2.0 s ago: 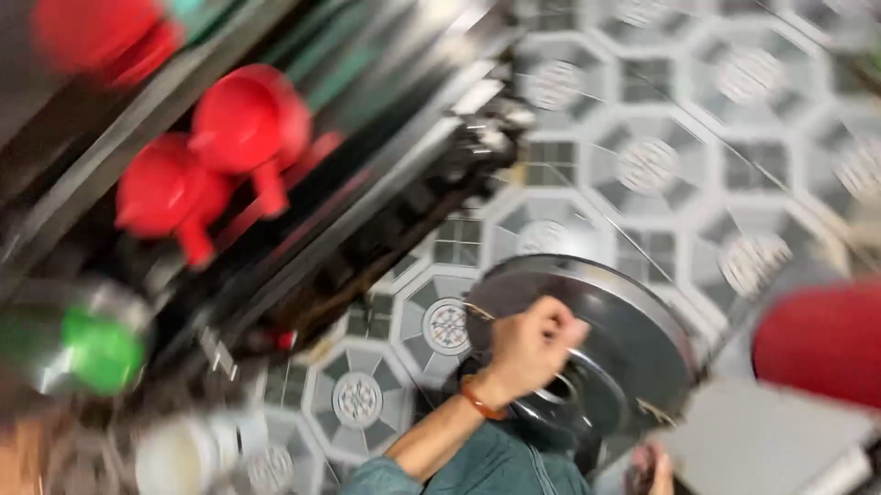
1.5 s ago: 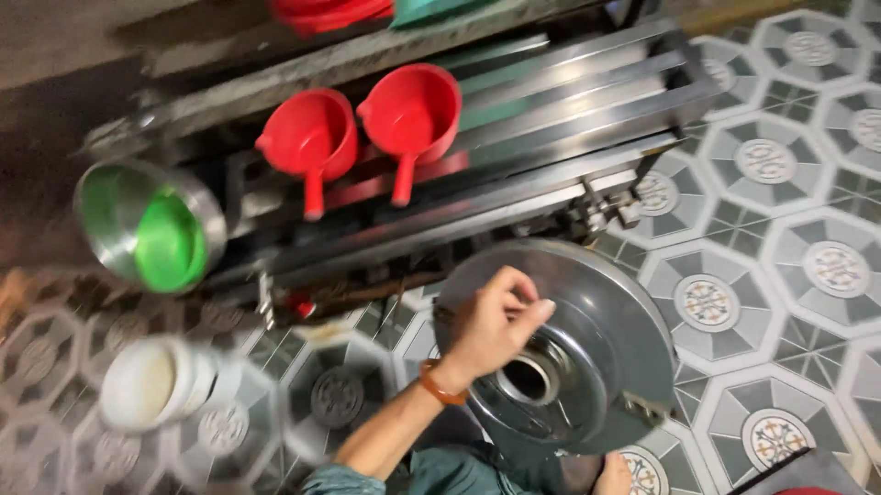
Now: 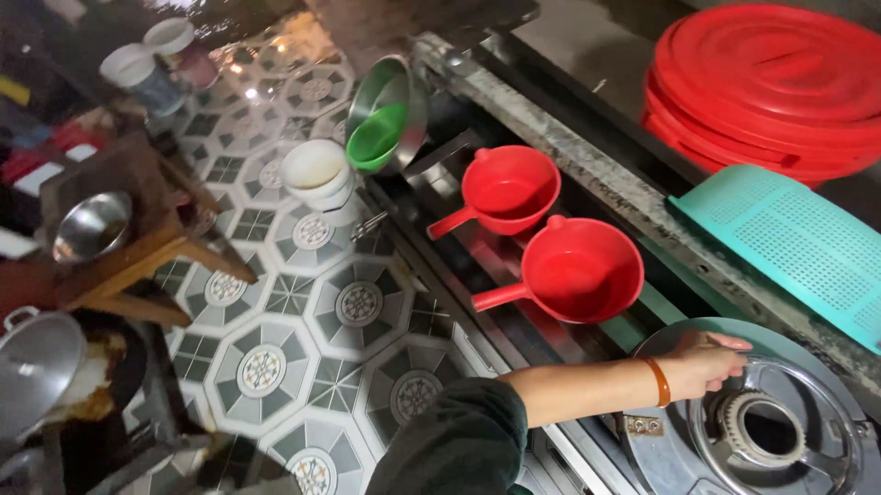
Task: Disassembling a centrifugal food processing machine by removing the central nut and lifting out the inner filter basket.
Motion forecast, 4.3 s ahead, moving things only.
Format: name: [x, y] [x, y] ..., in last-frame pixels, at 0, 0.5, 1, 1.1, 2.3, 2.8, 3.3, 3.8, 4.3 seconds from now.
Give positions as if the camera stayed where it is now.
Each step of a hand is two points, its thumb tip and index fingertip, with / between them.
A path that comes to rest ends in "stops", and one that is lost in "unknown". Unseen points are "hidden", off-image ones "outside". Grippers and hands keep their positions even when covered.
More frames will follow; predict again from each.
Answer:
round metal machine lid with chute: [754, 417] [748, 414] [774, 445] [775, 449] outside outside hidden hidden hidden
left hand: [745, 363]/[749, 348] [743, 365]/[740, 336] [730, 389]/[720, 344] [668, 389]/[668, 352] outside outside outside outside outside

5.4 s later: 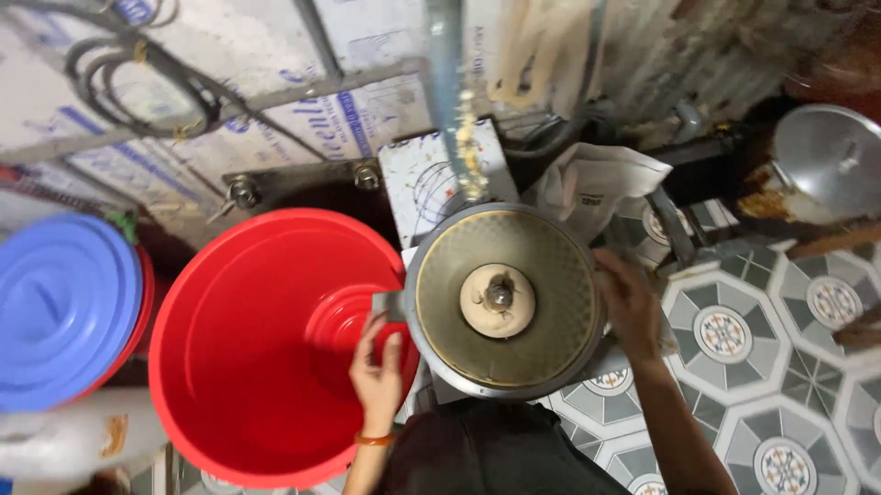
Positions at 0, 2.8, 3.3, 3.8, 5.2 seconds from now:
metal T-handle socket wrench: hidden hidden outside outside [512, 379]
left hand: [389, 341]/[380, 323] [160, 312]/[169, 288] unknown
right hand: [601, 274]/[596, 258] [263, 273]/[266, 272] outside outside [524, 387]/[521, 403]

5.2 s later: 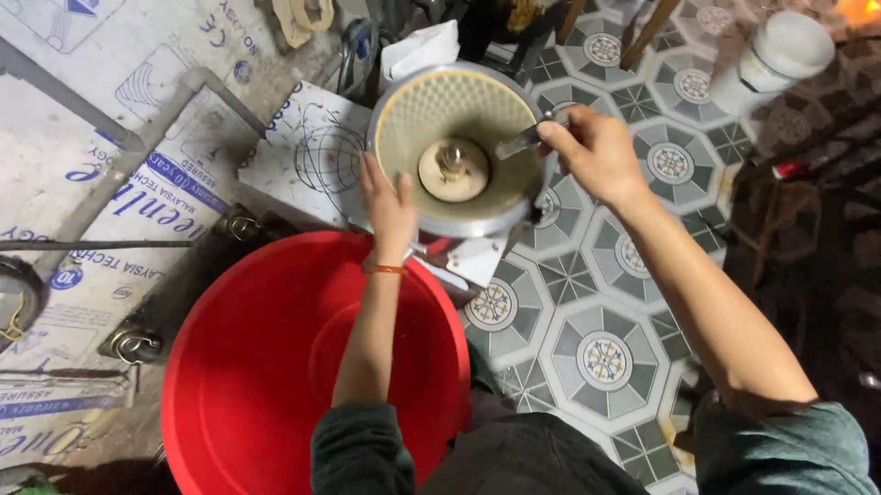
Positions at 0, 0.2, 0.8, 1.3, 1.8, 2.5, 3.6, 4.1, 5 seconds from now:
metal T-handle socket wrench: [523, 139] [495, 124] [473, 101] [470, 130] [468, 143] [458, 152] [497, 41] [448, 122] [454, 125]
left hand: [403, 183]/[365, 156] [401, 185]/[369, 153] [557, 258]/[574, 231] [430, 192]/[418, 172] [400, 185]/[363, 156] [400, 188]/[366, 155] [458, 171]/[439, 168] [407, 193]/[372, 172] [449, 143]/[443, 116]
right hand: [536, 129]/[542, 150] [504, 111]/[508, 126] [483, 87]/[491, 100] [476, 117]/[483, 122] [471, 154]/[486, 175] [464, 150]/[477, 149] [512, 41]/[490, 34] [460, 111]/[439, 108] [469, 123]/[446, 111]

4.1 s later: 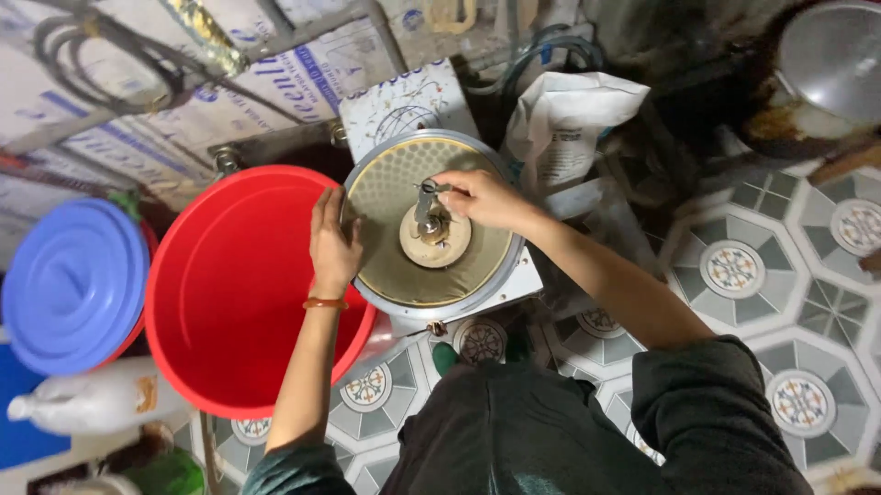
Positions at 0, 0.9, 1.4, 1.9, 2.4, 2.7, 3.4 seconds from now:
metal T-handle socket wrench: [427, 197] [431, 203] [432, 212] [431, 215] [433, 220] [437, 201] hidden
left hand: [359, 223]/[341, 187] [403, 215]/[411, 191] [400, 235]/[410, 208] [431, 233]/[435, 203] [433, 235]/[430, 212] [374, 235]/[352, 190] [358, 230]/[338, 182]
right hand: [442, 196]/[434, 179] [443, 211]/[437, 185] [443, 212]/[435, 189] [448, 217]/[436, 197] [448, 231]/[444, 216] [439, 194]/[447, 183] [374, 234]/[379, 236]

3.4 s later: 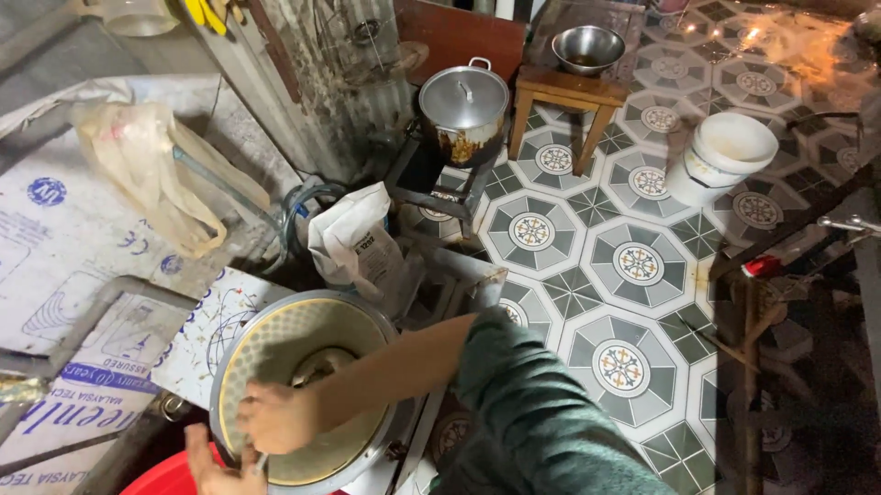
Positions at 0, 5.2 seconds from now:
right hand: [269, 435]/[275, 432] outside

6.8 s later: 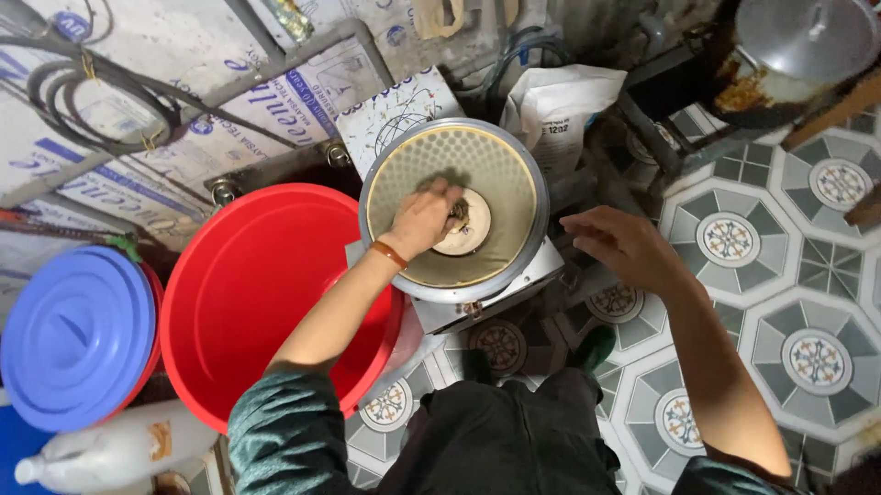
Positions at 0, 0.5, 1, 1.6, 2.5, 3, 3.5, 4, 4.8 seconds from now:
central metal nut: [457, 209] [450, 218] [444, 221] [443, 224] [446, 218] [446, 218] [446, 218] hidden hidden
left hand: [453, 220]/[457, 197] [445, 230]/[443, 222] [447, 227]/[428, 227] [460, 229]/[429, 218] [459, 232]/[448, 232] [463, 242]/[437, 225] [449, 244]/[427, 230] [439, 243]/[415, 229] [455, 238]/[428, 214]
right hand: [575, 242]/[567, 222] [649, 150]/[633, 145] [545, 174]/[512, 166] [549, 179]/[522, 157] [514, 128]/[491, 118] [465, 173]/[431, 173] [464, 218]/[434, 210] [445, 225]/[434, 217] [444, 226]/[446, 226]

